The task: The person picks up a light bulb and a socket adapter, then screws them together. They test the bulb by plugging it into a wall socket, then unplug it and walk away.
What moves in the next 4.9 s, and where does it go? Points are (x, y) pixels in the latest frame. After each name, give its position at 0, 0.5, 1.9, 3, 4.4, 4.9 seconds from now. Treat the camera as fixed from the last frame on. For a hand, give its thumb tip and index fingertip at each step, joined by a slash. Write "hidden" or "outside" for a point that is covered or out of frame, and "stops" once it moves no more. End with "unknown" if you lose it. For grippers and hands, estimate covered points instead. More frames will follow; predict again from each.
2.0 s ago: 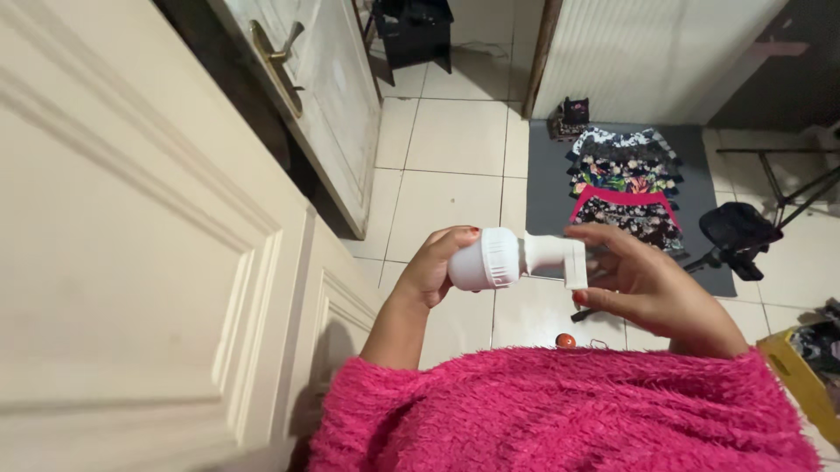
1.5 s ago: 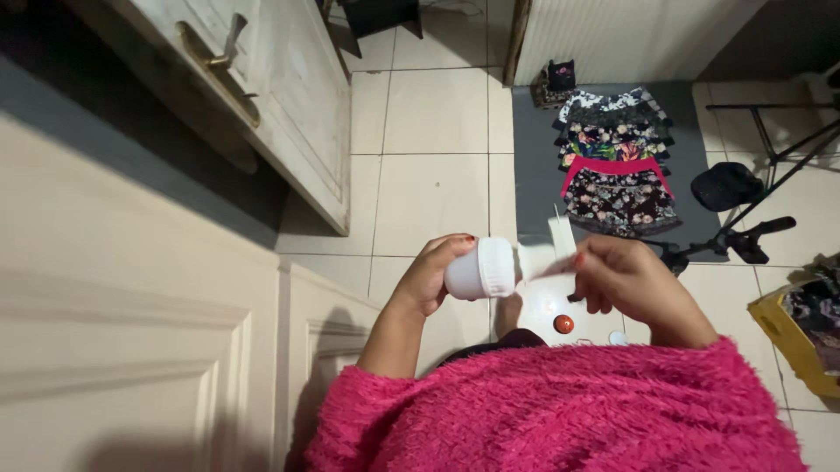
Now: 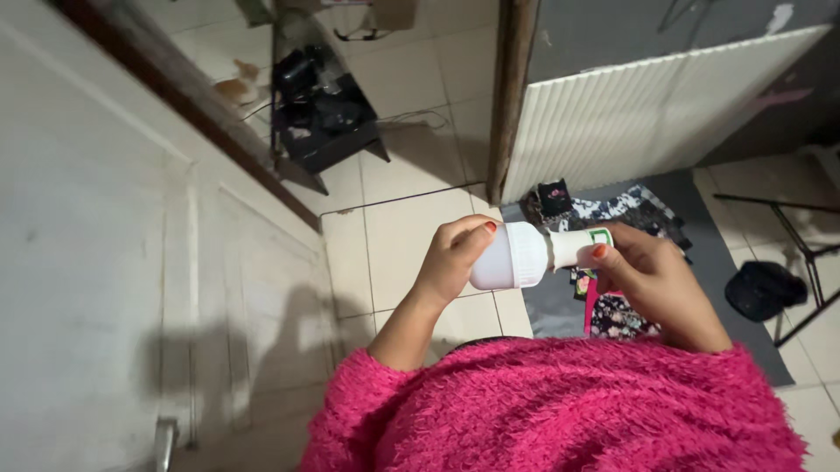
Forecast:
white light bulb: (508, 256) (569, 128) outside outside outside outside
white plug-in socket adapter: (581, 248) (622, 98) outside outside outside outside
left hand: (488, 231)/(502, 233) (569, 139)/(577, 92) outside outside outside outside
right hand: (597, 246)/(583, 246) (621, 104)/(613, 97) outside outside (741, 91)/(751, 90) outside

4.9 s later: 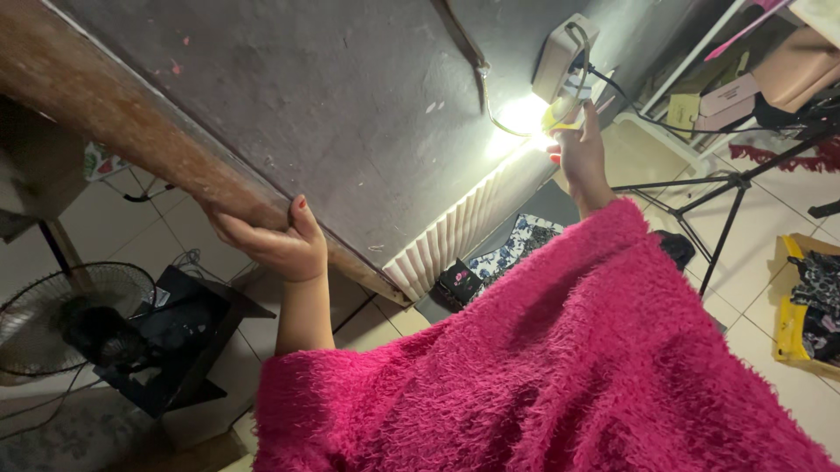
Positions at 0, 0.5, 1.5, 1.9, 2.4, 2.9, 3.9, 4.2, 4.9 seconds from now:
white light bulb: (554, 125) (554, 125) (554, 125) (554, 125) (554, 125) (559, 133) hidden hidden (26, 260)
white plug-in socket adapter: (575, 89) (575, 89) (575, 89) (575, 89) (575, 89) (578, 92) (410, 308) (228, 369) outside
left hand: (297, 198)/(206, 203) (293, 216)/(222, 220) (318, 188)/(260, 177) (323, 182)/(277, 171) (326, 179)/(281, 172) (324, 182)/(286, 179) (313, 297)/(301, 284) (239, 372)/(251, 362) (54, 312)/(98, 291)
right hand: (556, 133)/(586, 98) (639, 305)/(672, 308) (649, 293)/(657, 289) (617, 123)/(594, 115) (596, 116)/(591, 103) (568, 104)/(587, 83) (429, 310)/(423, 285) (274, 364)/(259, 338) (66, 337)/(38, 322)

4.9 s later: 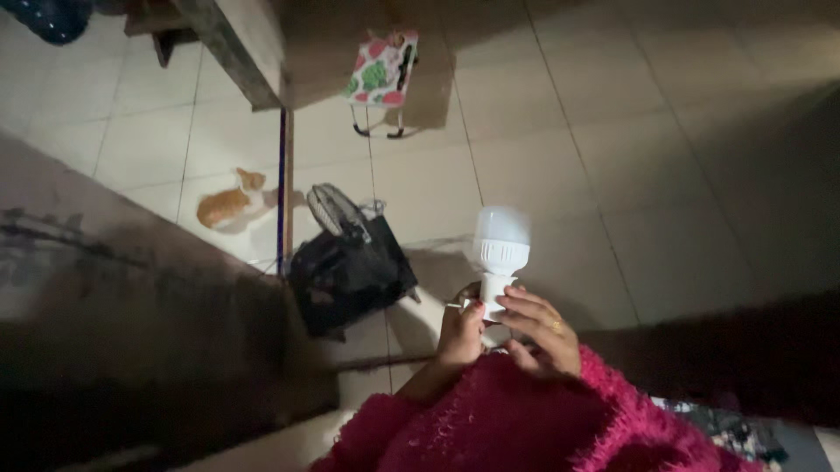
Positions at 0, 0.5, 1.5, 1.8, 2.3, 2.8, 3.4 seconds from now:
white light bulb: (501, 240) (578, 147) outside outside outside outside outside
white plug-in socket adapter: (490, 298) (546, 174) outside outside outside outside outside
left hand: (483, 294)/(496, 283) (543, 198)/(546, 184) outside outside outside outside outside
right hand: (508, 337)/(506, 314) (575, 160)/(551, 156) outside outside outside outside outside

